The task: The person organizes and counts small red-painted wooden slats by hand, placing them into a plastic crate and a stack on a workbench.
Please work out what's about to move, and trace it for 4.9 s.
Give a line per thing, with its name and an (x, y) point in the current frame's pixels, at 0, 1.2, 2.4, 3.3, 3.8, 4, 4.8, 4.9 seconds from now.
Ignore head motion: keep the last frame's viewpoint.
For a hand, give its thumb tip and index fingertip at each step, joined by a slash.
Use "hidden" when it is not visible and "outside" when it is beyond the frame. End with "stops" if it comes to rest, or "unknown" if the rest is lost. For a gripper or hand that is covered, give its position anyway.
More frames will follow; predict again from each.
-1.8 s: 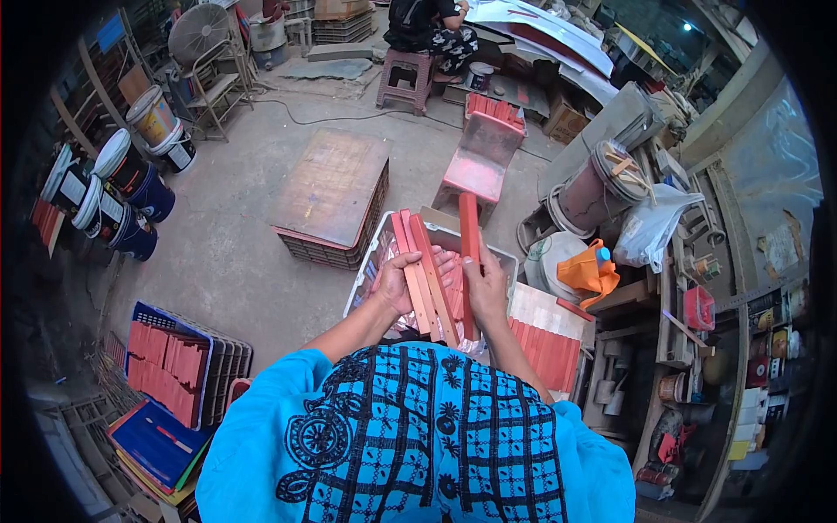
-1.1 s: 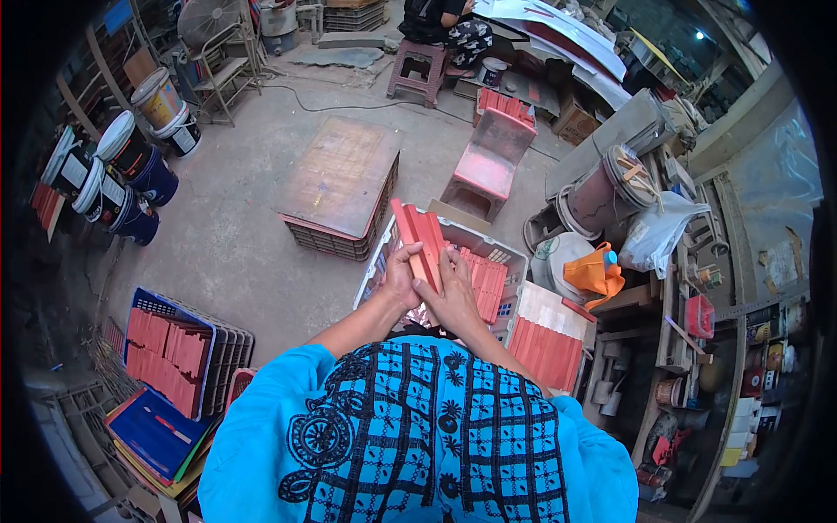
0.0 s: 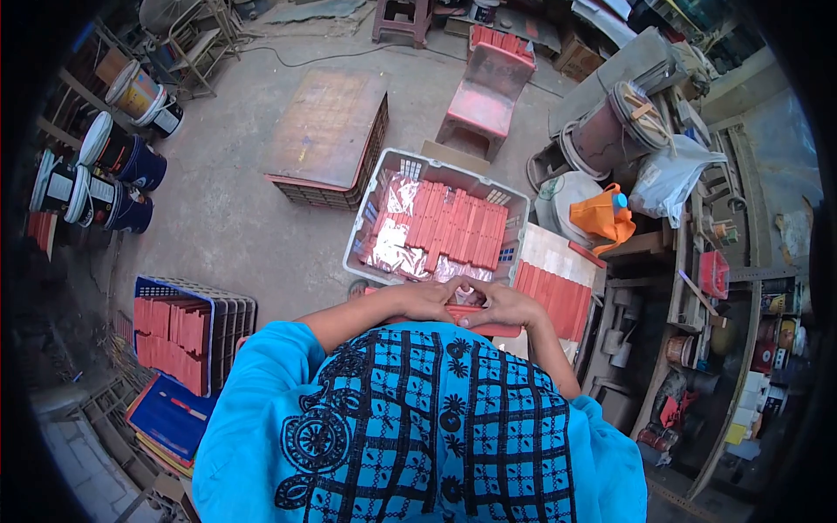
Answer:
bundle of red wooden slats: (464, 318) (411, 210) stops
left hand: (451, 329)/(460, 287) (371, 201)/(377, 203) (400, 181)/(402, 193) (408, 223)/(403, 214) (431, 273)/(426, 272) (428, 271)/(423, 270) (425, 239)/(428, 251) (426, 238)/(428, 249)
right hand: (462, 328)/(461, 284) (389, 215)/(411, 216) (400, 240)/(402, 240) (533, 277)/(543, 273) (571, 251)/(576, 237) (573, 248)/(575, 237) (590, 258)/(596, 253) (591, 257)/(599, 254)

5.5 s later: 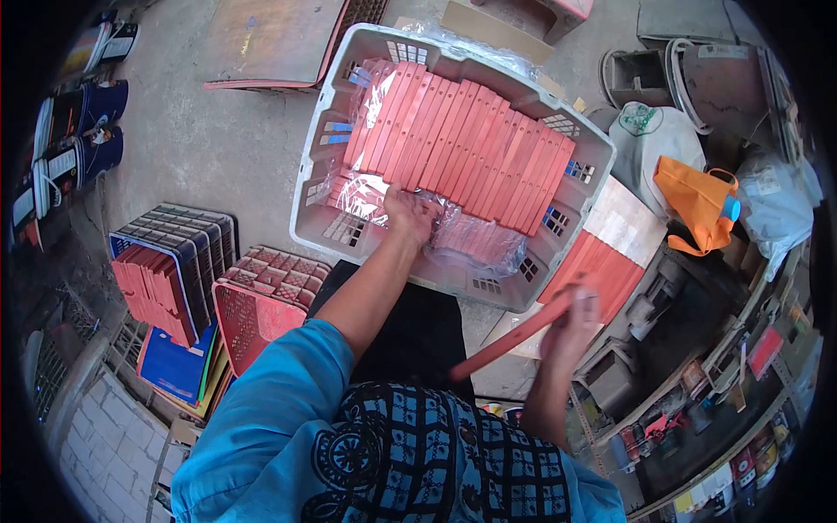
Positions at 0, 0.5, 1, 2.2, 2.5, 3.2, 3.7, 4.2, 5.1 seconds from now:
red wooden slat: (517, 335) (394, 196) (359, 122) (380, 113) stops
red wooden slat: (561, 257) (561, 257) (561, 257) (561, 257) (561, 257) (551, 273) (551, 277) (548, 265) (586, 325)
left hand: (397, 179)/(414, 180) (359, 193)/(376, 190) (325, 166)/(342, 159) (360, 164)/(357, 142) (380, 189)/(375, 159) (496, 290)/(502, 259) (466, 225)/(460, 218) (496, 134)/(489, 103) (559, 329)/(593, 310)
right hand: (579, 290)/(581, 280) (392, 203)/(401, 199) (356, 122)/(367, 120) (399, 156)/(414, 140) (573, 297)/(579, 292) (571, 226)/(577, 222) (565, 241)/(569, 235) (535, 292)/(544, 293) (597, 373)/(601, 358)

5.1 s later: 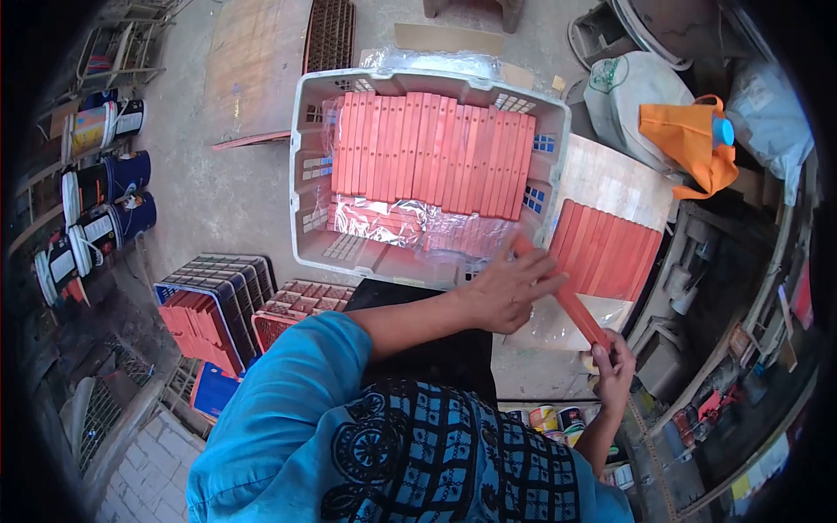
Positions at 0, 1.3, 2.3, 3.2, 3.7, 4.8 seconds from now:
red wooden slat: (562, 294) (328, 154) (336, 138) stops
red wooden slat: (558, 238) (558, 238) (558, 238) (558, 238) (555, 247) (343, 197)
left hand: (527, 302)/(561, 275) (305, 211)/(315, 201) (328, 190)/(339, 184) (328, 204)/(332, 197) (349, 220)/(348, 212) (333, 186)/(345, 172)
right hand: (592, 348)/(598, 331) (315, 175)/(321, 172) (328, 174)/(324, 154) (571, 225)/(586, 213) (561, 213)/(572, 204) (332, 230)/(342, 206)

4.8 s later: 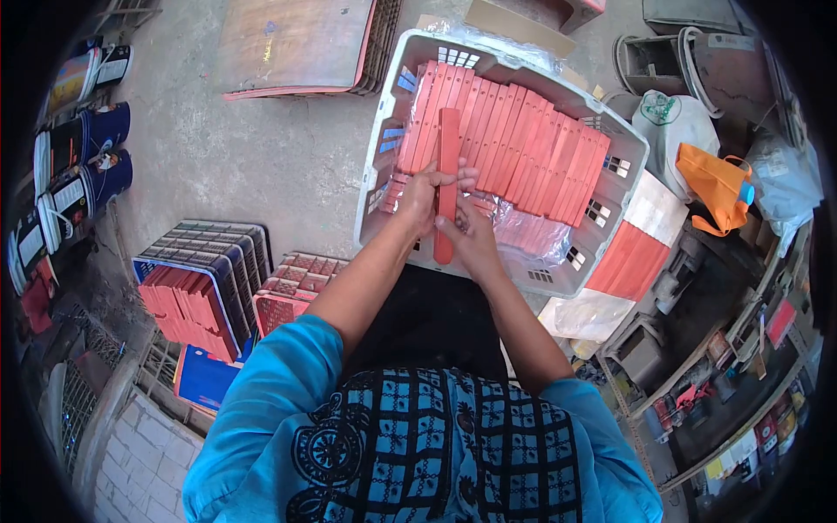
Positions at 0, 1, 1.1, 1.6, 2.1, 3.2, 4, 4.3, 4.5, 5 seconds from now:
red wooden slat: (447, 186) (412, 119) (411, 119) (412, 115) (412, 115) hidden hidden hidden hidden hidden
small stack of red wooden slats: hidden hidden hidden hidden (614, 248) (605, 256) (604, 257) (616, 279) (608, 294) (519, 223)
left hand: (449, 175)/(458, 160) (394, 183)/(394, 174) (395, 184)/(394, 174) (395, 176)/(399, 164) (443, 199)/(449, 194) (624, 239)/(626, 222) (627, 232)/(620, 220) (642, 265)/(640, 256) (604, 274)/(599, 261) (484, 203)/(486, 204)
right hand: (435, 224)/(443, 196) (407, 134)/(418, 125) (406, 135)/(416, 127) (421, 143)/(422, 126) (506, 219)/(506, 205) (581, 288)/(581, 286) (589, 290)/(583, 289) (602, 309)/(598, 304) (624, 314)/(621, 308) (559, 233)/(555, 235)

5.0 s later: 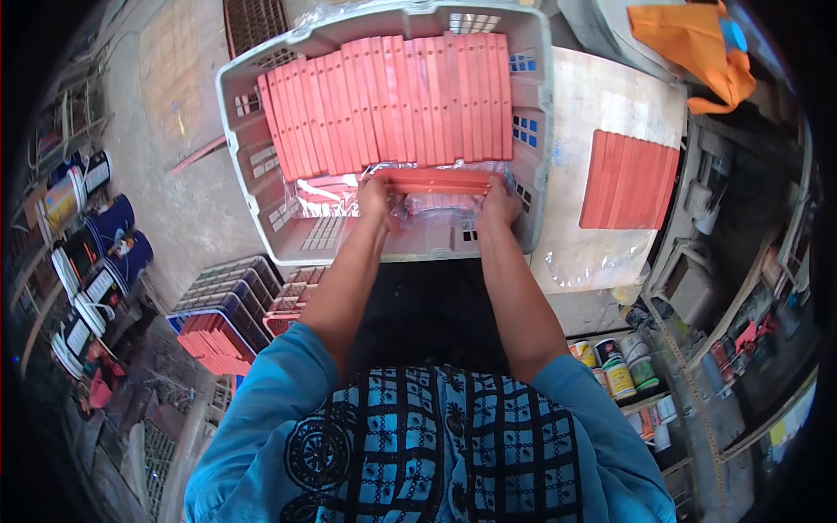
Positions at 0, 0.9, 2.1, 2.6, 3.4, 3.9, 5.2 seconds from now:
small stack of red wooden slats: (435, 180) (432, 181) (340, 182) stops
bunch of red wooden slats: (663, 187) (663, 187) (663, 187) (662, 188) (661, 182) (658, 191) (518, 334)
left hand: (382, 175)/(388, 175) (373, 188)/(371, 175) (303, 211)/(299, 198) (581, 239)/(592, 204) (604, 197)/(587, 183) (603, 193)/(586, 181) (515, 313)/(533, 273)
right hand: (492, 174)/(492, 178) (483, 188)/(496, 173) (443, 200)/(458, 173) (657, 201)/(676, 203) (651, 196)/(665, 191) (648, 195)/(660, 193) (520, 345)/(580, 287)

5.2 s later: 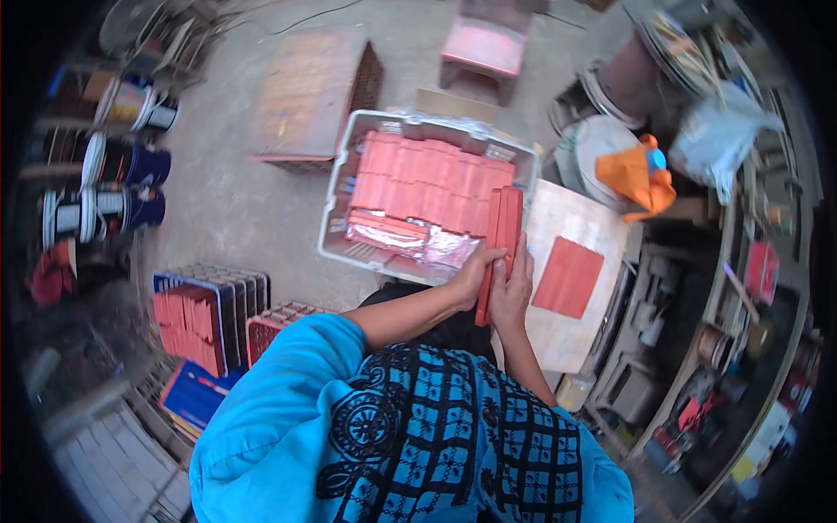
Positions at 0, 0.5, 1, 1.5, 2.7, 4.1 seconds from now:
bunch of red wooden slats: (501, 248) (371, 246) (355, 231) (358, 223) (437, 227) (437, 227)
bunch of red wooden slats: (587, 284) (587, 284) (587, 284) (587, 284) (589, 283) (567, 267)
left hand: (499, 247)/(507, 242) (374, 237)/(405, 239) (343, 267)/(354, 265) (335, 238)/(346, 238) (535, 293)/(529, 283) (569, 285)/(567, 278)
right hand: (501, 259)/(527, 235) (389, 264)/(406, 229) (379, 252)/(375, 229) (388, 234)/(403, 213) (570, 291)/(590, 296) (558, 288)/(578, 273)

